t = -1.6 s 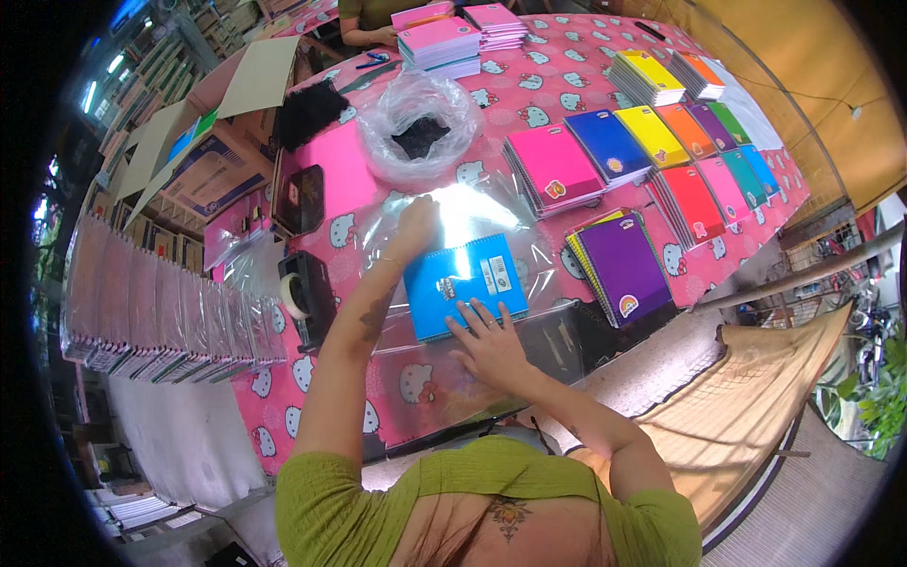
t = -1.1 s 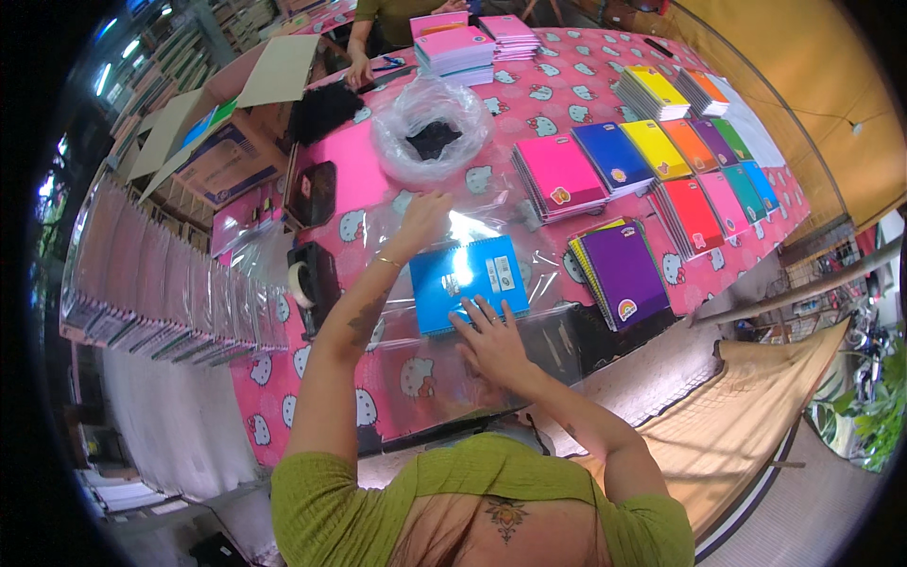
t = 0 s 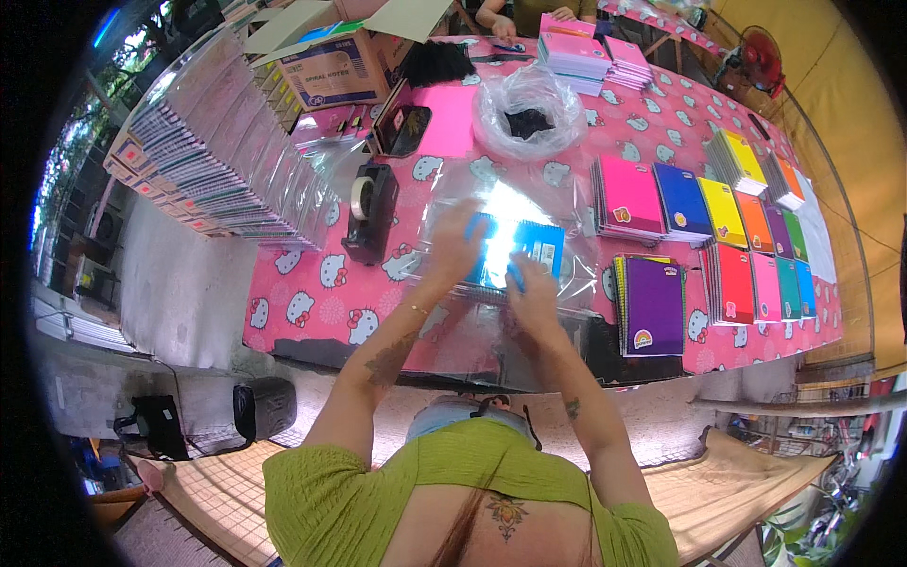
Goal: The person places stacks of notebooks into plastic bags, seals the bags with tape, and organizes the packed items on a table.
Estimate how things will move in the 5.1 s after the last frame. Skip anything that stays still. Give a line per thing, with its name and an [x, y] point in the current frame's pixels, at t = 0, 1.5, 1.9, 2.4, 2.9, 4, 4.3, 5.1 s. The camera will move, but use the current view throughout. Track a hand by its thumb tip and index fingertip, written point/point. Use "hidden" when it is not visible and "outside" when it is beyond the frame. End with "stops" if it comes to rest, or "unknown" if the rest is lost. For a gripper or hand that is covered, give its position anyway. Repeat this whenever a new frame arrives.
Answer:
clear plastic wrapping sheet: [507, 234] [521, 218] [517, 224] [505, 231] [505, 239] [500, 251] stops
left hand: [474, 223]/[469, 210] [471, 183]/[471, 171] [477, 192]/[485, 179] [460, 197]/[465, 180] [504, 251]/[508, 242] [498, 274]/[504, 256] [478, 278]/[473, 254] [366, 218]/[367, 216]
right hand: [511, 276]/[524, 254] [615, 210]/[619, 206] [561, 204]/[550, 178] [590, 243]/[580, 230] [471, 319]/[482, 284] [546, 279]/[563, 246] [511, 305]/[522, 265] [516, 307]/[525, 272]

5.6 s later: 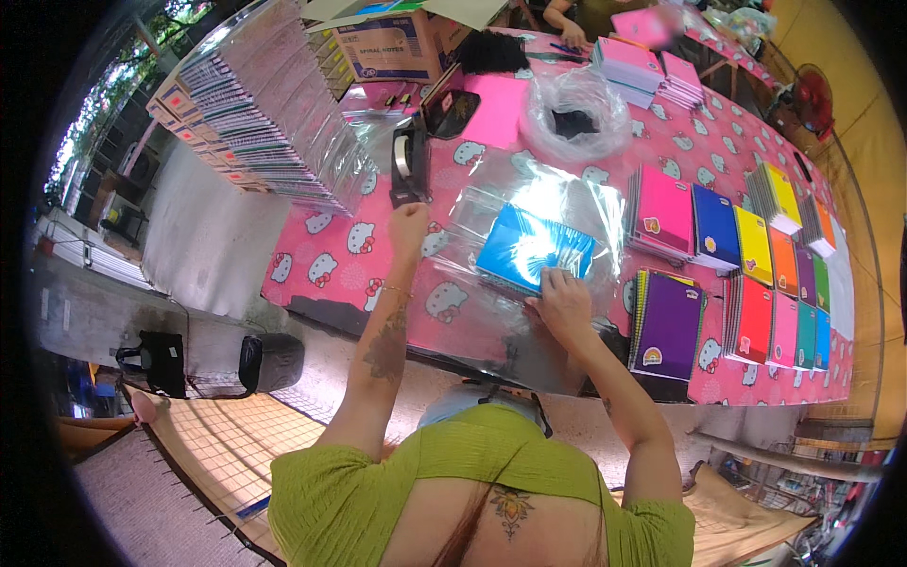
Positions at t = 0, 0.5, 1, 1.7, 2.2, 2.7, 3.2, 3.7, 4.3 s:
clear plastic wrapping sheet: [534, 248] [543, 250] [547, 251] [548, 254] [544, 249] [534, 224] [533, 227] [510, 228] [512, 230]
left hand: [425, 207]/[425, 207] [383, 210]/[378, 212] [544, 266]/[531, 263] [525, 271]/[497, 256] [537, 298]/[551, 271] [498, 258]/[490, 204] [444, 162]/[454, 143] [415, 187]/[416, 189] [483, 194]/[497, 178]
right hand: [534, 304]/[547, 273] [534, 306]/[552, 274] [529, 305]/[546, 275] [549, 292]/[561, 273] [578, 218]/[579, 220] [555, 263]/[574, 216] [633, 192]/[621, 174] [533, 187]/[537, 170] [490, 231]/[500, 202]

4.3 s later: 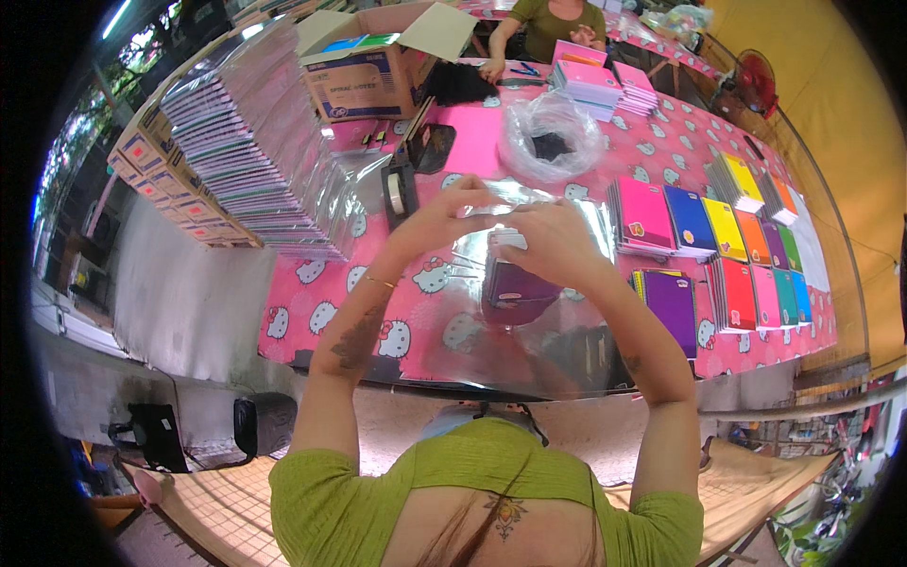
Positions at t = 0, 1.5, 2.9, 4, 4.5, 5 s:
stack of spiral notebooks with blue and purple covers: [522, 281] [528, 275] stops
left hand: [492, 222]/[502, 206] [538, 211]/[523, 171] [514, 250]/[520, 217] [517, 206]/[516, 209] [399, 237]/[398, 234] [507, 218]/[500, 208]
right hand: [506, 257]/[508, 228] [559, 246]/[558, 213] [567, 271]/[554, 202] [548, 237]/[546, 221] stops

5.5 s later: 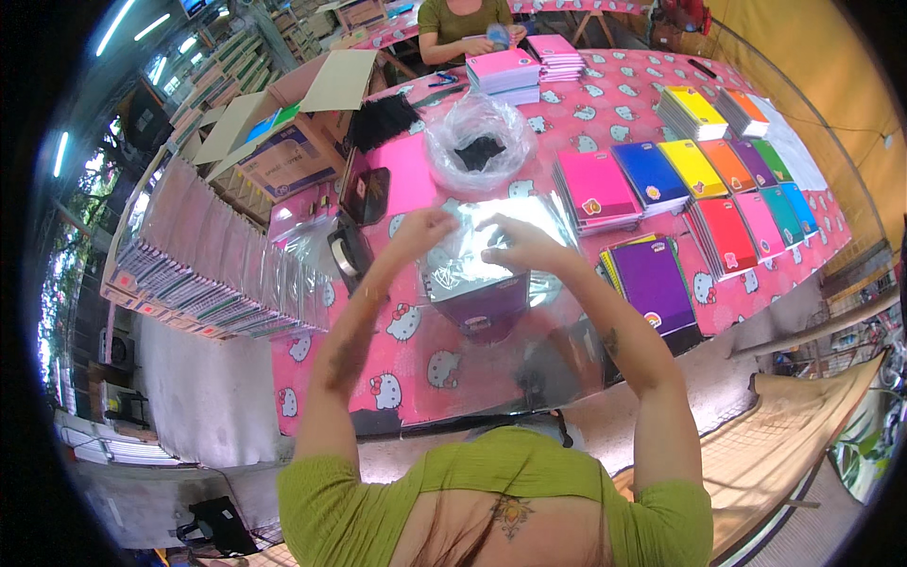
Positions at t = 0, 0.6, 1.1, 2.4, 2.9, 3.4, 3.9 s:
stack of spiral notebooks with blue and purple covers: [479, 291] [471, 285] [474, 320] [450, 340] [467, 337] [470, 333] [475, 336]
clear plastic wrapping sheet: [476, 269] [469, 279] [464, 291] [448, 306] [467, 310] [461, 287] [469, 297]
left hand: [462, 250]/[458, 235] [444, 325]/[415, 284] [391, 282]/[393, 266] [410, 289]/[416, 278] [480, 285]/[479, 253] [401, 276]/[404, 257] [446, 285]/[449, 266]
right hand: [482, 260]/[478, 231] [525, 292]/[500, 276] [513, 237]/[504, 227] [488, 318]/[486, 274] [496, 341]/[470, 307] [450, 261]/[450, 221] [490, 294]/[463, 251]

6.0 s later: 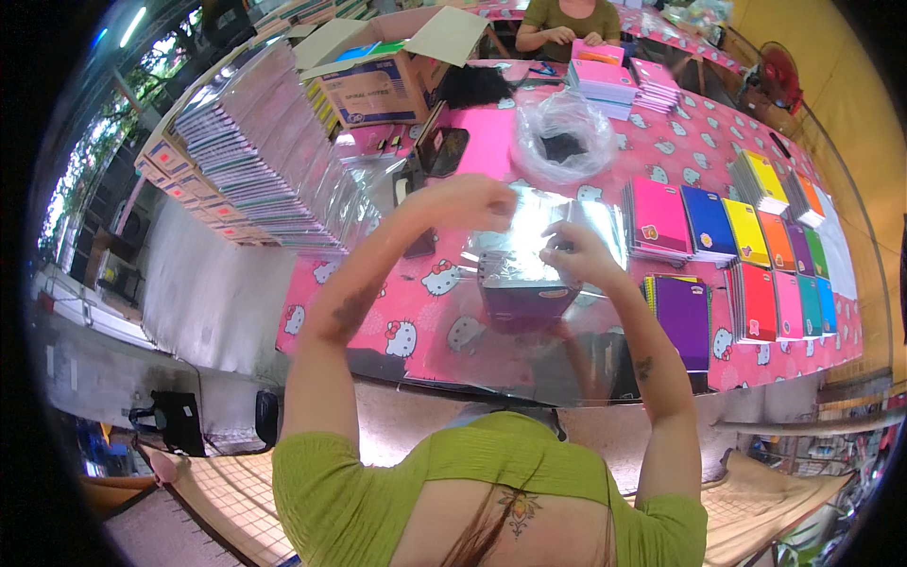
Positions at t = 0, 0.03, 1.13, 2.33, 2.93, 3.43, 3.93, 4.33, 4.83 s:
stack of spiral notebooks with blue and purple covers: [527, 283] [527, 283] [168, 68] [194, 91] [184, 102] [206, 83] stops
clear plastic wrapping sheet: [524, 264] [525, 263] [177, 65] [199, 84] [191, 94] [209, 79] stops
stack of spiral notebooks with purple and blue covers: [680, 320] [680, 320] [680, 320] [680, 320] [680, 320] [680, 320] [670, 321] [681, 337] [694, 394]
left hand: [511, 226]/[500, 216] [513, 234]/[503, 225] [158, 60]/[169, 70] [160, 148]/[183, 124] [155, 157]/[179, 133] [156, 200]/[166, 179] [649, 330]/[639, 324] [651, 332]/[641, 316] [621, 343]/[630, 307]
right hand: [543, 256]/[543, 237] [542, 256]/[542, 238] [216, 42]/outside [242, 82]/[288, 55] [225, 93]/[273, 62] [531, 190]/[562, 165] [703, 308]/[695, 321] [707, 339]/[697, 332] [724, 402]/[707, 387]

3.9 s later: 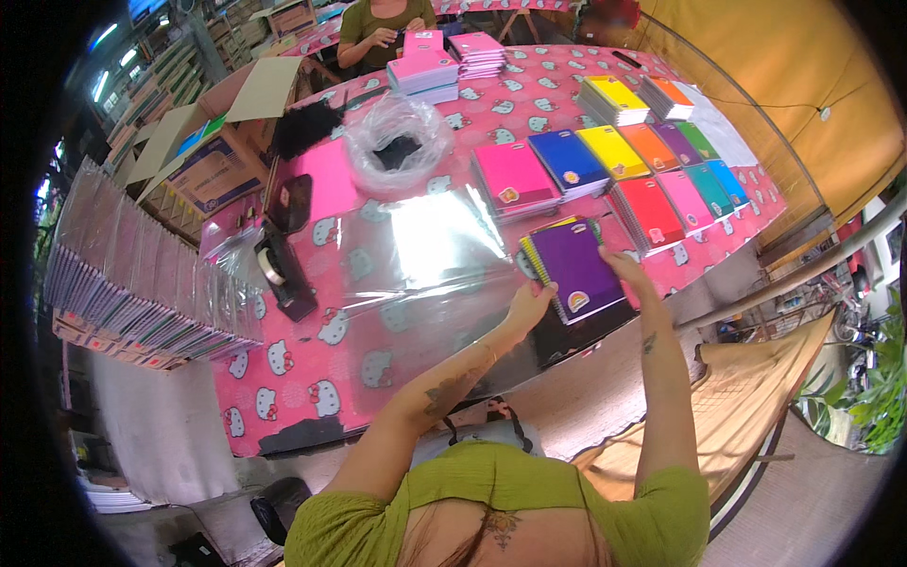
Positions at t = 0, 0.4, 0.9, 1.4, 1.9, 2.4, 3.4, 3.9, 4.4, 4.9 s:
stack of spiral notebooks with purple and blue covers: [574, 269] [592, 280] [631, 326] [613, 290] [601, 290] [600, 289] [431, 296] [419, 283] stops
left hand: [553, 288]/[543, 285] [558, 288]/[543, 277] [530, 312]/[524, 275] [590, 318]/[577, 266] [583, 309]/[563, 249] [583, 305]/[569, 236] [410, 293]/[403, 297] [402, 278]/[377, 291] [379, 308]/[371, 309] [388, 382]/[385, 375]
right hand: [603, 244]/[603, 259] [618, 271]/[607, 268] [663, 322]/[640, 315] [677, 308]/[659, 268] [609, 311]/[640, 268] [603, 310]/[629, 272] [475, 277]/[471, 278] [454, 264]/[460, 268] [469, 280]/[476, 281] [479, 357]/[479, 350]

